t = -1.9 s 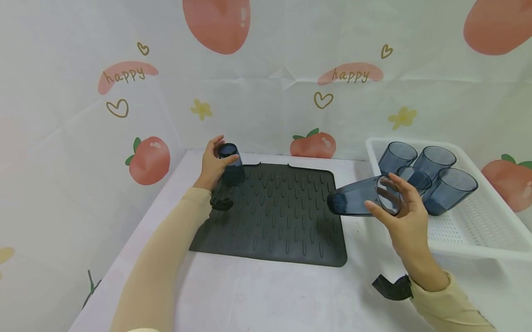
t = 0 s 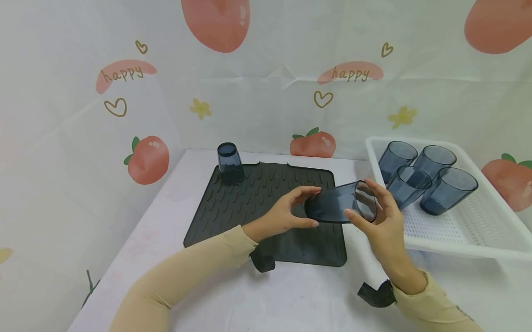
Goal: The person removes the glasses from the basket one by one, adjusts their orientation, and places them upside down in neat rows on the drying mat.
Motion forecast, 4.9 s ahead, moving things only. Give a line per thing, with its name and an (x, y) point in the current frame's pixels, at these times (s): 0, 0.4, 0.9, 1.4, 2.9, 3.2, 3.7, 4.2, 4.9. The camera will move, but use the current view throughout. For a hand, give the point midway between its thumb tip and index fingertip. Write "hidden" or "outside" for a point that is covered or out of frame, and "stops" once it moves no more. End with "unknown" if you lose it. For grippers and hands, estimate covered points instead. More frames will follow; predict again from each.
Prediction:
blue translucent glass: (341, 203) (336, 205) (333, 206) (329, 208) (321, 209) (319, 210) (311, 212) (306, 210) (300, 205)
left hand: (317, 207) (318, 210) (317, 212) (314, 214) (301, 204) (301, 201) (302, 200) (299, 198) (296, 193)
right hand: (355, 197) (351, 199) (349, 200) (347, 202) (337, 213) (332, 217) (329, 219) (335, 217) (332, 227)

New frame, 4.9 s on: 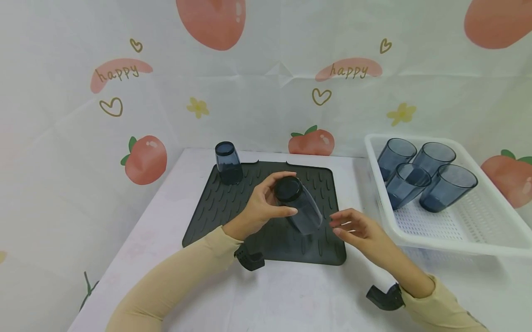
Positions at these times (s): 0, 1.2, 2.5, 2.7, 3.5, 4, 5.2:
blue translucent glass: (298, 205) (291, 197) (269, 168) stops
left hand: (294, 193) (290, 185) (269, 153) stops
right hand: (331, 226) (328, 235) (327, 236) (328, 235) stops

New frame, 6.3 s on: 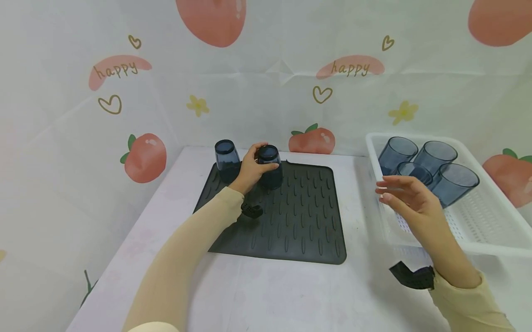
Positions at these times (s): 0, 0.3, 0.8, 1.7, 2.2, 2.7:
right hand: (383, 190) (408, 173) (432, 152) (466, 142) (471, 141) (470, 148)

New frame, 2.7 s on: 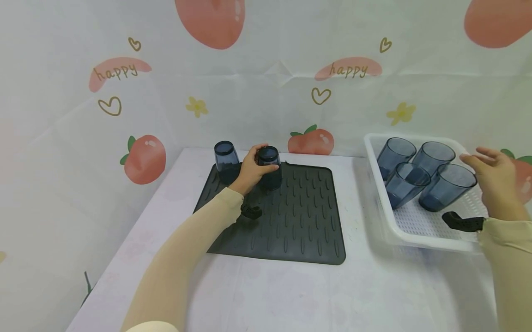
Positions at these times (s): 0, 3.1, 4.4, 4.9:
blue translucent glass: (446, 187) hidden (447, 186) (460, 178)

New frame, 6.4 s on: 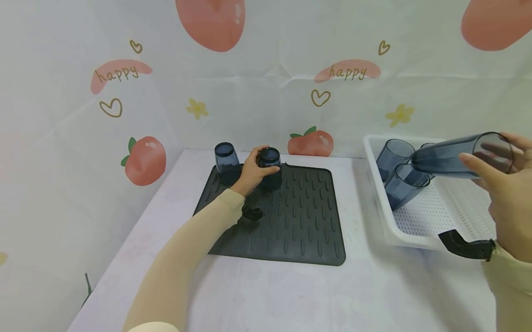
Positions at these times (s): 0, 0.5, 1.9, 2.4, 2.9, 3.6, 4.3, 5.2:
blue translucent glass: (461, 156) (431, 158) (363, 183) (358, 189) (354, 192) (348, 196) (342, 201) (331, 206)
left hand: (271, 157) (271, 157) (270, 157) (268, 155) (262, 149) (293, 180) (311, 201) (316, 210)
right hand: (486, 145) (453, 149) (380, 176) (373, 182) (369, 186) (362, 189) (357, 195) (347, 200)

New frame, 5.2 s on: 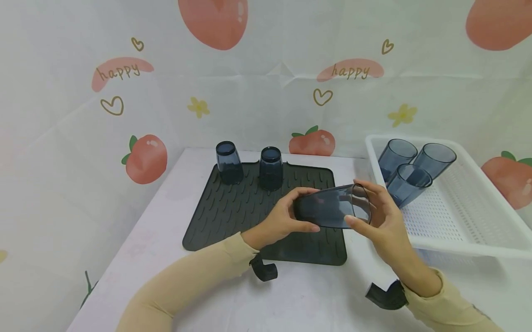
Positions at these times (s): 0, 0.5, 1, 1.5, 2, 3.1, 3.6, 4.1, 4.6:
blue translucent glass: (332, 207) (325, 208) (318, 206) (316, 208) (307, 207) (305, 196) (308, 181) (313, 173) (313, 171)
left hand: (318, 210) (309, 208) (300, 198) (298, 194) (296, 191) (301, 179) (308, 168) (316, 160) (317, 159)
right hand: (349, 200) (345, 206) (340, 212) (331, 220) (333, 224) (330, 244) (328, 245) stops

